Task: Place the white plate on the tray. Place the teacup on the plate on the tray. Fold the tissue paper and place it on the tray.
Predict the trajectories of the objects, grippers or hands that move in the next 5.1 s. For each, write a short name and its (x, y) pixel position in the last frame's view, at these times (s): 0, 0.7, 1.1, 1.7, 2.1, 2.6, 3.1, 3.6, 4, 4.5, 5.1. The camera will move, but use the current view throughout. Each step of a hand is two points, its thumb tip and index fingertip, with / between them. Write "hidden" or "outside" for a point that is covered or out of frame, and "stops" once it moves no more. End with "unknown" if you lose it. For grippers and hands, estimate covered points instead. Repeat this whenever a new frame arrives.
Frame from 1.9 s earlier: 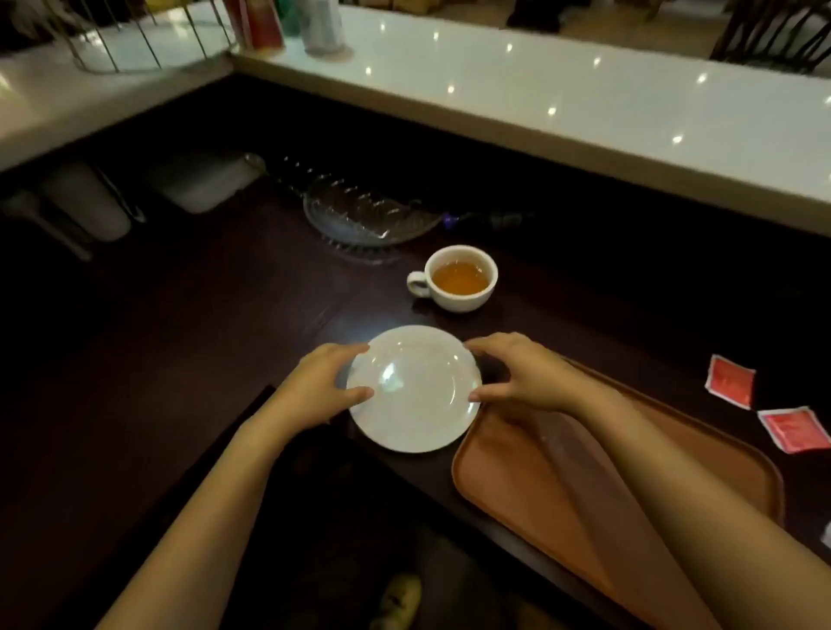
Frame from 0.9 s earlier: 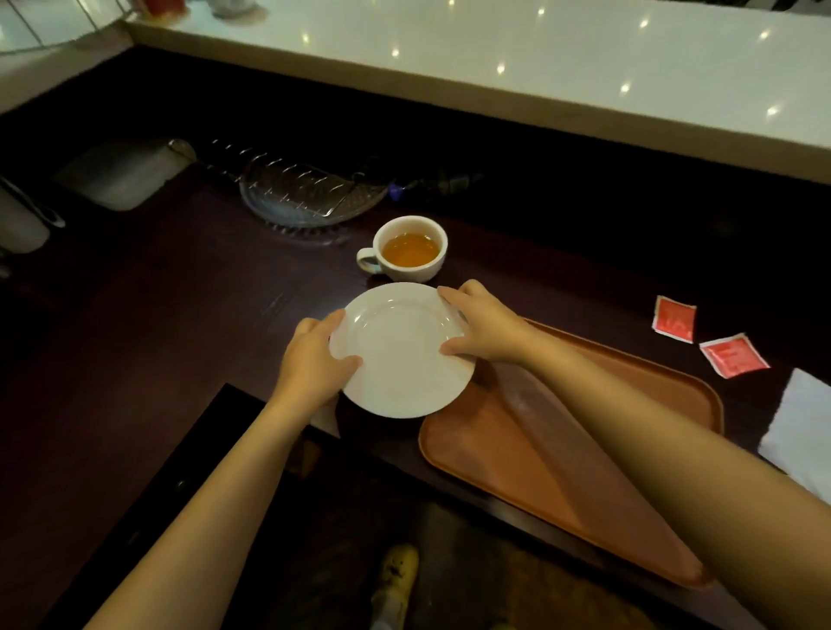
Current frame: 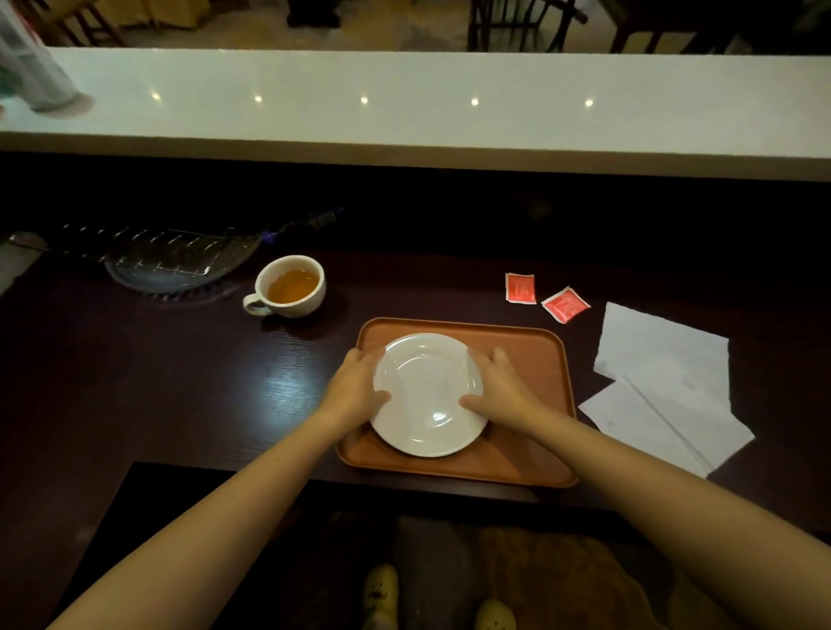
white teacup with tea: (291, 286) (291, 286) (291, 286) (294, 284) (338, 268) (439, 305) (453, 372) (438, 372) stops
white tissue paper: (666, 425) (666, 425) (666, 425) (666, 425) (666, 425) (666, 425) (666, 425) (666, 425) (666, 425) (666, 425) (641, 426)
left hand: (390, 391)/(381, 345) (332, 344)/(302, 328) (278, 327)/(233, 282) (292, 319)/(278, 272) (330, 307)/(316, 252) (425, 348)/(425, 278) (438, 412)/(449, 340) (423, 415)/(436, 340) (463, 310)/(459, 279) (666, 382)/(671, 360) (676, 364)/(686, 354)
right hand: (459, 397)/(466, 345) (406, 348)/(415, 289) (319, 323)/(332, 256) (300, 311)/(308, 259) (339, 296)/(349, 238) (439, 340)/(455, 275) (448, 410)/(470, 344) (434, 414)/(458, 344) (476, 398)/(499, 326) (713, 406)/(721, 394) (738, 422)/(745, 421)

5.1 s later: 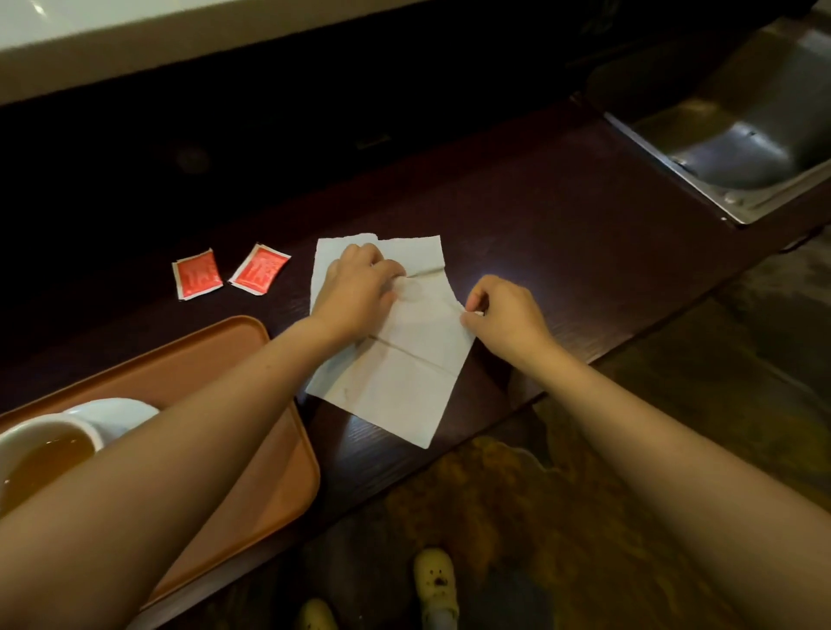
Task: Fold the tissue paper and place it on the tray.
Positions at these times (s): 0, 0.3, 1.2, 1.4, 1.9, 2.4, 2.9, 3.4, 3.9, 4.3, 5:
white tissue paper: (396, 364) (401, 359) (417, 302) (424, 316) (416, 298) (429, 301) (432, 288) (389, 263) (310, 347) (273, 385) (242, 386)
left hand: (393, 281)/(402, 264) (389, 274)/(390, 275) (381, 286)/(389, 284) (382, 312)/(391, 308) (369, 243)/(374, 220) (427, 323)/(422, 271) (425, 303)/(426, 262) (365, 261)/(377, 261) (256, 362)/(267, 351) (230, 436)/(192, 411) (268, 419)/(246, 379)
right hand: (467, 312)/(470, 309) (469, 290)/(464, 294) (468, 286)/(458, 283) (462, 306)/(453, 304) (458, 255)/(450, 247) (441, 332)/(429, 275) (453, 277)/(448, 277) (375, 205)/(375, 213) (235, 285)/(239, 289) (195, 339)/(202, 338) (260, 283)/(261, 265)

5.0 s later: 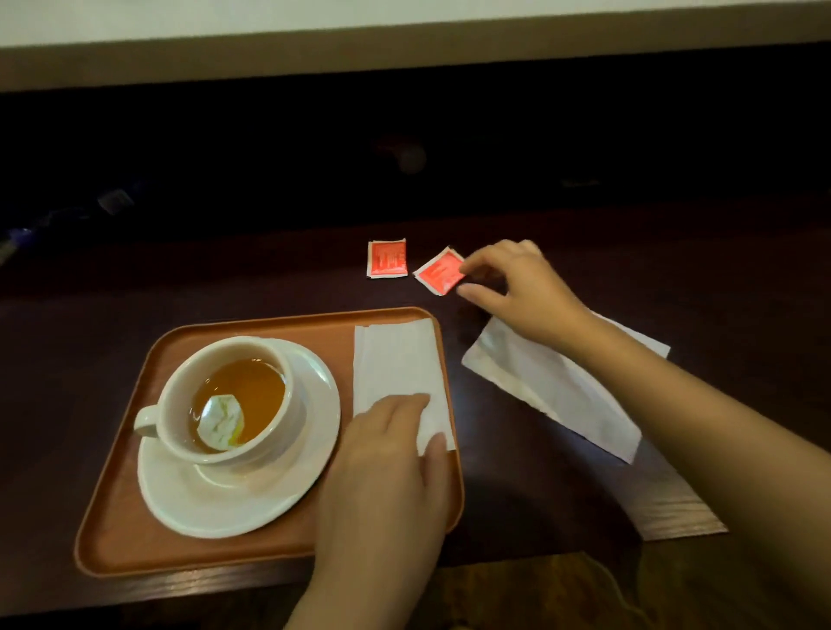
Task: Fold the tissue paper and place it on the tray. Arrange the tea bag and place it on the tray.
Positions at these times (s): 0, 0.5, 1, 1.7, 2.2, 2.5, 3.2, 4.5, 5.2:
white tissue paper: (400, 377) (382, 386) (382, 386) (382, 386) (382, 386) (382, 386) (382, 386) hidden hidden
white tissue paper: (565, 383) (574, 359) (631, 341) (635, 346) (544, 348) (431, 377) (398, 385) (398, 392) (398, 392)
red tea bag packet: (387, 258) (387, 258) (387, 258) (387, 258) (387, 258) (387, 258) (387, 258) (387, 258) (405, 262)
red tea bag packet: (441, 271) (441, 271) (441, 271) (441, 271) (441, 271) (441, 271) (441, 271) (453, 277) (462, 266)
left hand: (449, 425)/(438, 374) (595, 388)/(583, 333) (617, 336)/(578, 287) (593, 321)/(622, 306) (498, 357)/(489, 319) (403, 415)/(385, 369) (380, 437)/(356, 387) (442, 283)/(435, 249) (410, 273)/(379, 240)
right hand: (459, 284)/(461, 268) (628, 361)/(647, 332) (651, 313)/(657, 293) (641, 277)/(619, 286) (544, 282)/(554, 284) (436, 309)/(442, 308) (393, 311)/(394, 316) (445, 290)/(438, 255) (467, 283)/(458, 246)

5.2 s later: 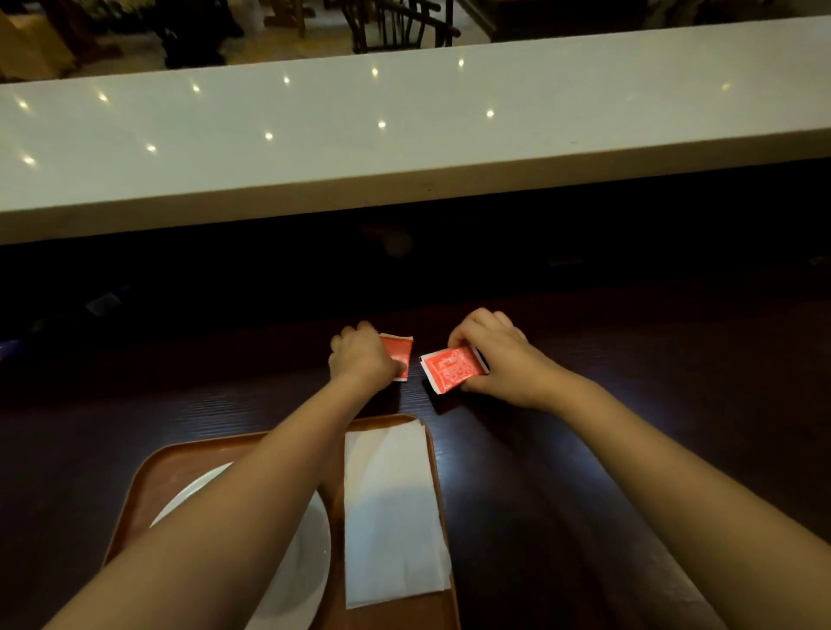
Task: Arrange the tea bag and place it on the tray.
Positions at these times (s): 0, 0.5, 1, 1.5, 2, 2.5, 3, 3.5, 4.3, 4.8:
white plate: (279, 552) (279, 552) (279, 552) (279, 552) (279, 552) (279, 552) (279, 552) (279, 552) outside (230, 604)
red tea bag packet: (396, 356) (464, 424) (494, 417) (508, 419) (465, 449) (379, 624) outside outside stops
red tea bag packet: (452, 368) (486, 417) (494, 413) (507, 421) (466, 450) (379, 626) outside outside stops
left hand: (401, 365)/(369, 330) (446, 396)/(470, 361) (483, 421)/(476, 402) (502, 397)/(504, 393) (476, 481)/(468, 422) (379, 613)/(368, 554) outside/(374, 588) outside (102, 619)/(105, 552) outside
right hand: (458, 385)/(448, 346) (490, 442)/(480, 396) (486, 426)/(482, 402) (525, 433)/(509, 376) (477, 478)/(466, 399) outside/(386, 583) outside/(388, 584) (327, 563)/(325, 503) (245, 578)/(248, 506) (308, 559)/(317, 526)

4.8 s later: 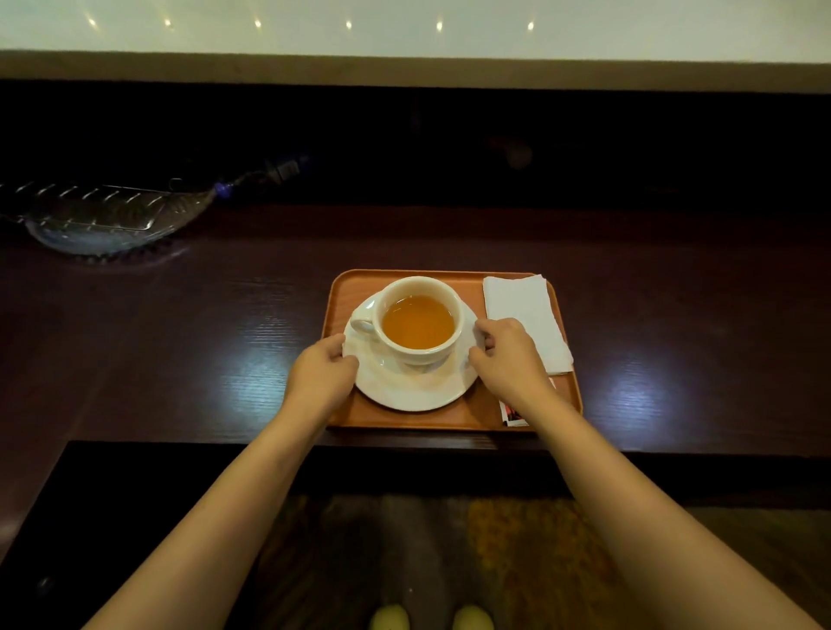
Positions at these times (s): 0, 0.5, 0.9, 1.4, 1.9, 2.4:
white plate: (414, 365) (407, 357) (394, 355) stops
red tea bag packet: (514, 413) (514, 413) (514, 413) (514, 413) (528, 400) (527, 403)
left hand: (347, 357)/(368, 348) (347, 346)/(368, 328) (475, 357)/(485, 317) (505, 350)/(514, 328) (507, 389)/(508, 348) (502, 384)/(516, 343)
right hand: (470, 344)/(470, 332) (459, 339)/(466, 311) (555, 326)/(546, 297) (532, 345)/(530, 311) (547, 386)/(539, 362) (547, 389)/(539, 366)

